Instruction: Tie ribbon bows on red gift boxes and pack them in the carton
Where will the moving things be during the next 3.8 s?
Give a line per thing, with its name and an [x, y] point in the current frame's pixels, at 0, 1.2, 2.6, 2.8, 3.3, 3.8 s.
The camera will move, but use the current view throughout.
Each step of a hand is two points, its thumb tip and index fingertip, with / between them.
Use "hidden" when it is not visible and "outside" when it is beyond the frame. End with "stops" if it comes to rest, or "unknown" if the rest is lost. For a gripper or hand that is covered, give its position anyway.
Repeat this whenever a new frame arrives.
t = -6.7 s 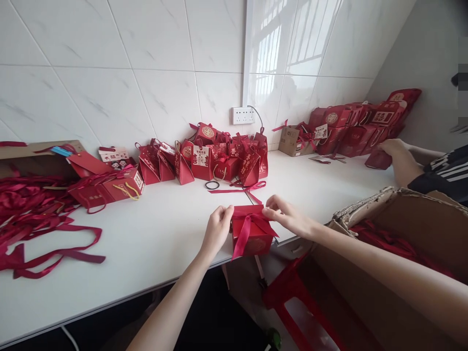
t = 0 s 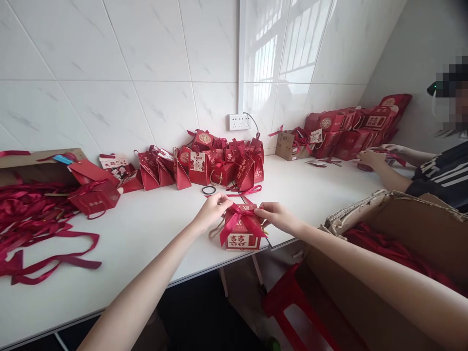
red gift box with gold rope handles: [241, 228] [240, 228] [248, 219] [290, 211] [427, 211] [422, 242]
left hand: [233, 201]/[229, 205] [230, 204]/[222, 215] [204, 217]/[203, 231] [232, 224]/[229, 234] [253, 243]/[250, 224] [298, 248]/[298, 221]
right hand: [250, 210]/[254, 217] [251, 210]/[256, 220] [266, 227]/[264, 187] [304, 197]/[276, 207] [428, 237]/[455, 195] [467, 247]/[432, 246]

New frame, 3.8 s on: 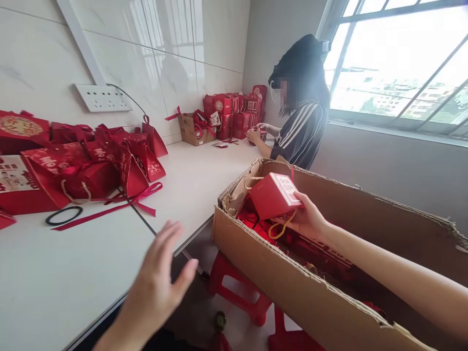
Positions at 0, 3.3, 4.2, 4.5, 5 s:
red gift box with red cord handles: hidden outside [68, 303] [64, 308] outside
left hand: [188, 255]/[183, 224] outside [43, 305]/[39, 306] outside unknown

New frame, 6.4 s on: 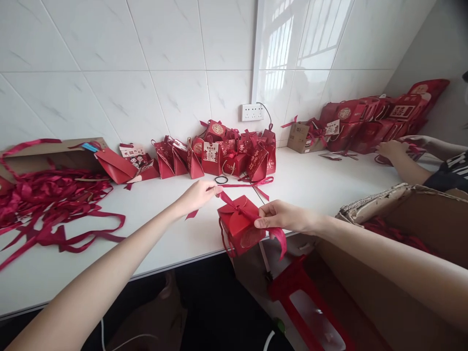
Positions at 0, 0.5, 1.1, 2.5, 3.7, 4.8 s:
red gift box with red cord handles: [241, 224] [234, 234] [238, 233] [222, 243] [205, 239] [206, 240]
left hand: [226, 188]/[218, 200] [215, 194]/[208, 206] [218, 217]/[210, 231] [204, 222]/[198, 233] [199, 209]/[198, 212] [201, 215]/[208, 220]
right hand: [252, 225]/[268, 225] [255, 231]/[271, 237] [255, 230]/[267, 233] [218, 219]/[219, 221] [203, 220]/[200, 223] [204, 214]/[209, 216]

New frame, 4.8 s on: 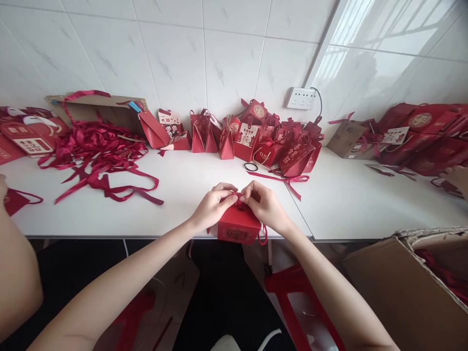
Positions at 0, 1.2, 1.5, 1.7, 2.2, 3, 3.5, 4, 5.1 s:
left hand: [238, 196]/[241, 203] [228, 191]/[226, 204] [228, 205]/[229, 208] [230, 209]/[230, 214] [229, 214]/[225, 220] [230, 204]/[221, 216] [227, 205]/[223, 211] [231, 205]/[229, 212] [230, 205]/[224, 211]
right hand: [242, 196]/[246, 200] [259, 200]/[252, 206] [259, 204]/[255, 207] [252, 207]/[261, 219] [247, 205]/[256, 215] [250, 203]/[262, 216] [254, 204]/[263, 217] [255, 205]/[263, 218] [251, 205]/[261, 219]

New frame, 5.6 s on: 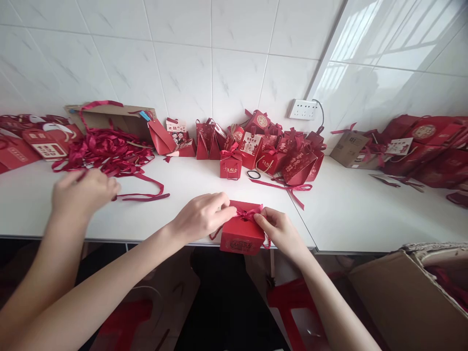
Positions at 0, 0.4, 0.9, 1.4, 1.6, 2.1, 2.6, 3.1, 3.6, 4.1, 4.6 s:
red gift box with red cord handles: [242, 229] [243, 230] [242, 230] [250, 216] [245, 209] [245, 212] [246, 213] [247, 212] [247, 212] [246, 212] [243, 212]
left hand: [233, 208]/[231, 215] [229, 210]/[222, 223] [223, 213]/[217, 221] [228, 209]/[223, 192] [226, 198]/[228, 189] [245, 192]/[247, 194] [246, 197]/[248, 200] [247, 196]/[249, 199] [247, 196]/[249, 199] [236, 187]/[238, 185] [231, 191]/[219, 204]
right hand: [254, 212]/[261, 227] [256, 211]/[263, 226] [260, 211]/[267, 226] [271, 233]/[274, 215] [286, 241]/[267, 235] [263, 194]/[270, 208] [266, 194]/[271, 214] [260, 217]/[257, 235] [233, 215]/[228, 235] [269, 212]/[269, 238] [250, 188]/[263, 201]

